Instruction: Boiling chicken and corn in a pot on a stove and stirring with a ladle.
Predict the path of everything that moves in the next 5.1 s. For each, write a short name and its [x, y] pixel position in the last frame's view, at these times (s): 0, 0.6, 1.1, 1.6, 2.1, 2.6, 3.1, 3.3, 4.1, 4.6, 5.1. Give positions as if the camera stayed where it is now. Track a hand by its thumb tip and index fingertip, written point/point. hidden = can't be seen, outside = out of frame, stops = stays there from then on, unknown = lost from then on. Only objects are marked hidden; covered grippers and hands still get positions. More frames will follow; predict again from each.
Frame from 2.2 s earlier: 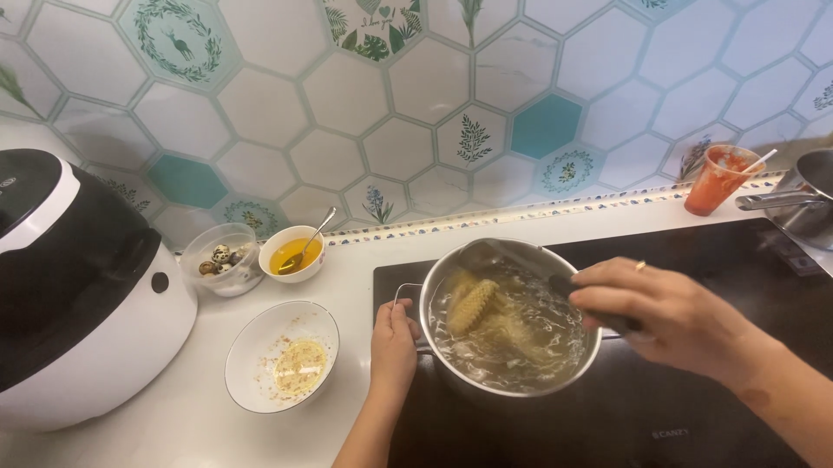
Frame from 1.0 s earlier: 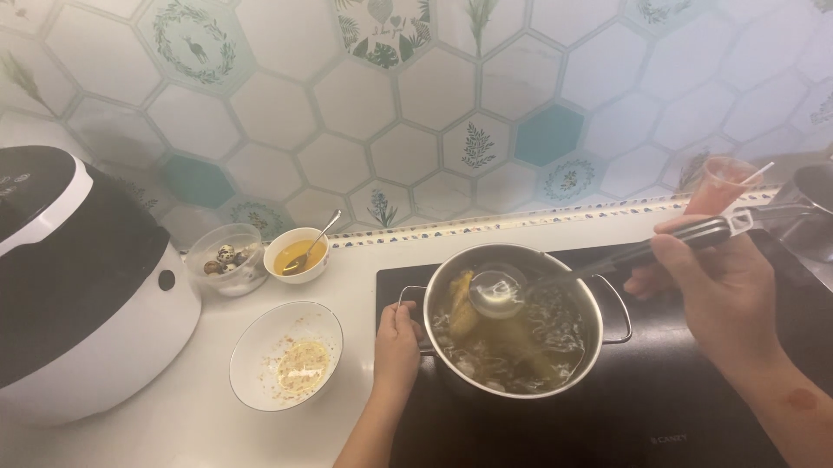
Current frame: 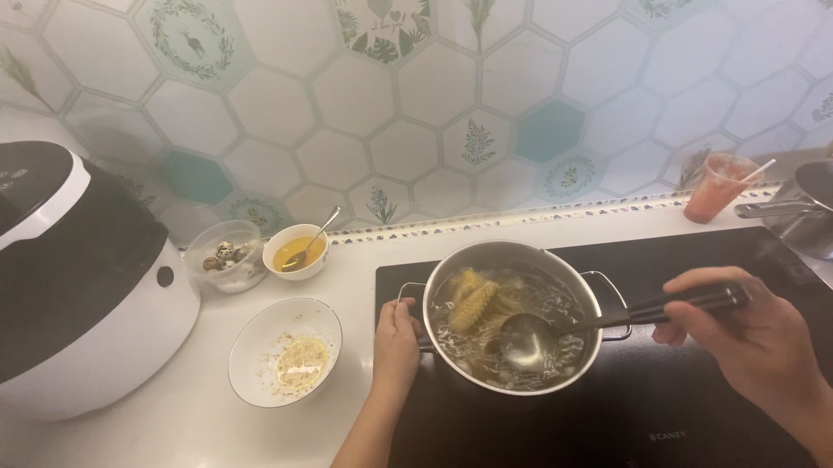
steel ladle with black handle: [614, 319] [599, 267] [582, 243] [632, 307] [618, 315] [583, 249] [585, 285] [587, 297] [594, 268] [556, 290] [556, 319]
right hand: [679, 311]/[673, 287] [668, 235]/[659, 232] [643, 244]/[647, 236] [701, 301]/[695, 285] [687, 263]/[677, 279] [640, 221]/[638, 216] [605, 316]/[616, 288] [611, 329]/[616, 300] [664, 261]/[660, 238] [615, 337]/[586, 311] [598, 360]/[566, 333]

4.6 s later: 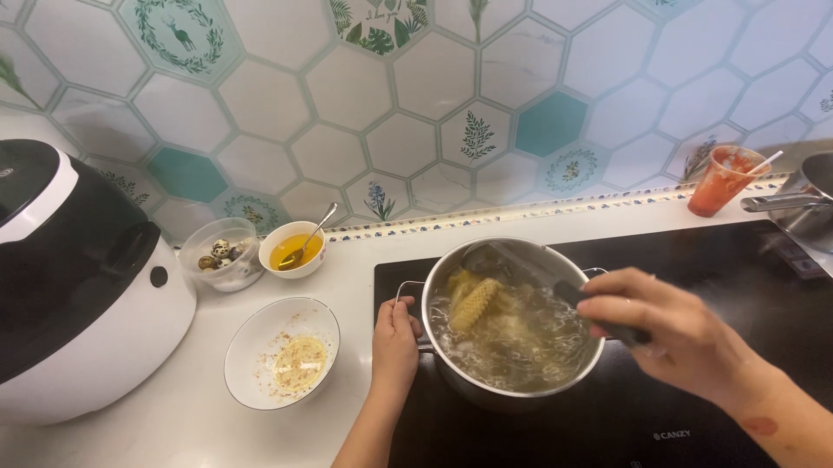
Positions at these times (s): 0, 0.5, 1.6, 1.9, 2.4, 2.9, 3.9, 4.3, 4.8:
steel ladle with black handle: [557, 285] [557, 314] [571, 269] [554, 299] [592, 287] [598, 275] [587, 285] [606, 291] [599, 296]
right hand: [618, 333]/[588, 306] [601, 355]/[568, 328] [604, 297]/[596, 268] [590, 331]/[561, 307] [604, 278]/[607, 260] [620, 280]/[631, 254] [581, 277]/[597, 269] [613, 274]/[615, 273] [622, 333]/[619, 312]

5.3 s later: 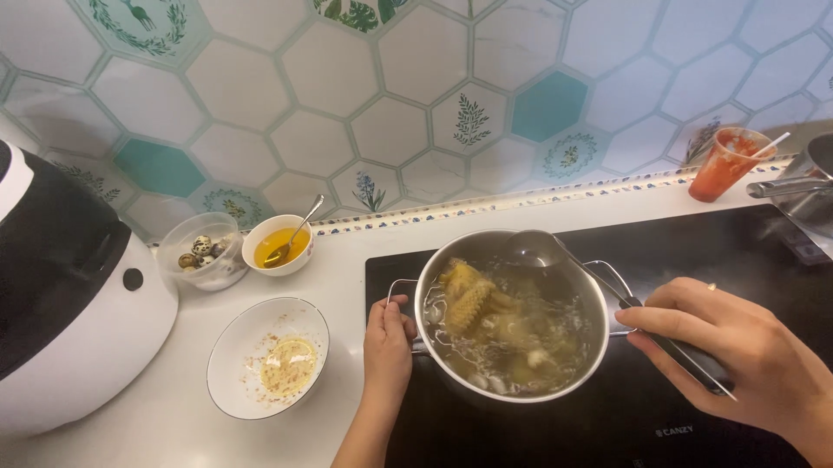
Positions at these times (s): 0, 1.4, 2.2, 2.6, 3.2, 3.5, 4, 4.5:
steel ladle with black handle: [609, 287] [592, 269] [633, 341] [627, 315] [548, 287] [533, 311] [542, 310] [542, 309]
right hand: [642, 347]/[622, 311] [619, 302]/[617, 274] [698, 327]/[676, 325] [680, 278]/[659, 284] [568, 332]/[557, 307] [601, 364]/[539, 346] [602, 360]/[552, 337] [592, 358]/[551, 331]

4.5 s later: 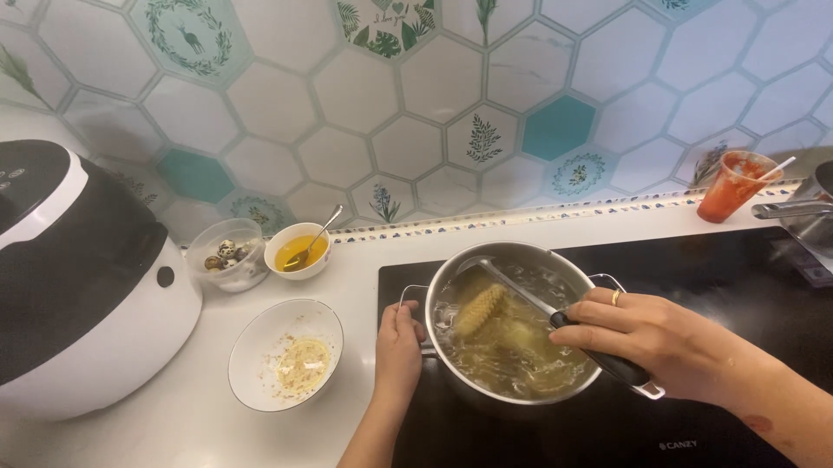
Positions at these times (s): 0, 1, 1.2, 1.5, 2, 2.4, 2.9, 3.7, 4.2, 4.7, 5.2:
steel ladle with black handle: [549, 312] [633, 321] [622, 290] [592, 264] [623, 306] [629, 332] [612, 284] [632, 298] [636, 327] [615, 279] [602, 254]
right hand: [596, 360]/[557, 332] [695, 282]/[674, 288] [678, 262]/[659, 259] [626, 269]/[618, 251] [663, 333]/[656, 306] [679, 316]/[664, 306] [659, 262]/[642, 255] [667, 325]/[660, 298] [695, 303]/[674, 300] [674, 259]/[659, 251] [641, 280]/[640, 254]

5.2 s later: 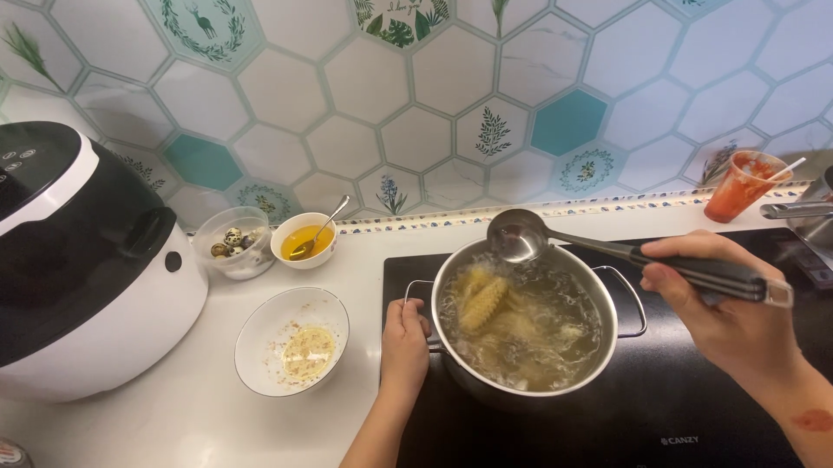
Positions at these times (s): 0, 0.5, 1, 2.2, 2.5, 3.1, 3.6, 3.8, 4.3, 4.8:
steel ladle with black handle: [614, 248] [642, 326] [632, 303] [639, 323] [646, 316] [608, 254] [651, 299] [653, 322] [634, 295] [607, 250]
right hand: [653, 275]/[653, 249] [686, 341]/[680, 318] [691, 278]/[673, 276] [691, 337]/[678, 317] [709, 288]/[687, 288] [651, 266]/[644, 248] [691, 327]/[685, 298] [701, 326]/[693, 307] [695, 267]/[675, 265] [642, 268]/[641, 248]

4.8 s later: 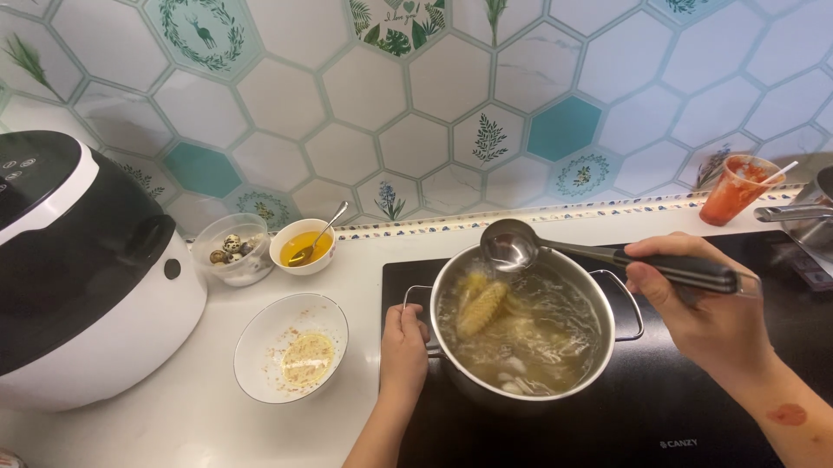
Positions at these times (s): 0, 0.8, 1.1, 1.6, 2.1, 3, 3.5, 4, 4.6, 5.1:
steel ladle with black handle: [601, 254] [613, 317] [604, 330] [623, 307] [616, 295] [594, 389] [588, 393] [598, 339] [627, 297] [638, 312]
right hand: [636, 272]/[635, 252] [629, 349]/[618, 323] [607, 354]/[597, 332] [631, 292]/[632, 282] [641, 325]/[638, 296] [630, 448]/[611, 426] [634, 447]/[612, 428] [627, 340]/[615, 328] [680, 276]/[660, 271] [676, 351]/[666, 323]

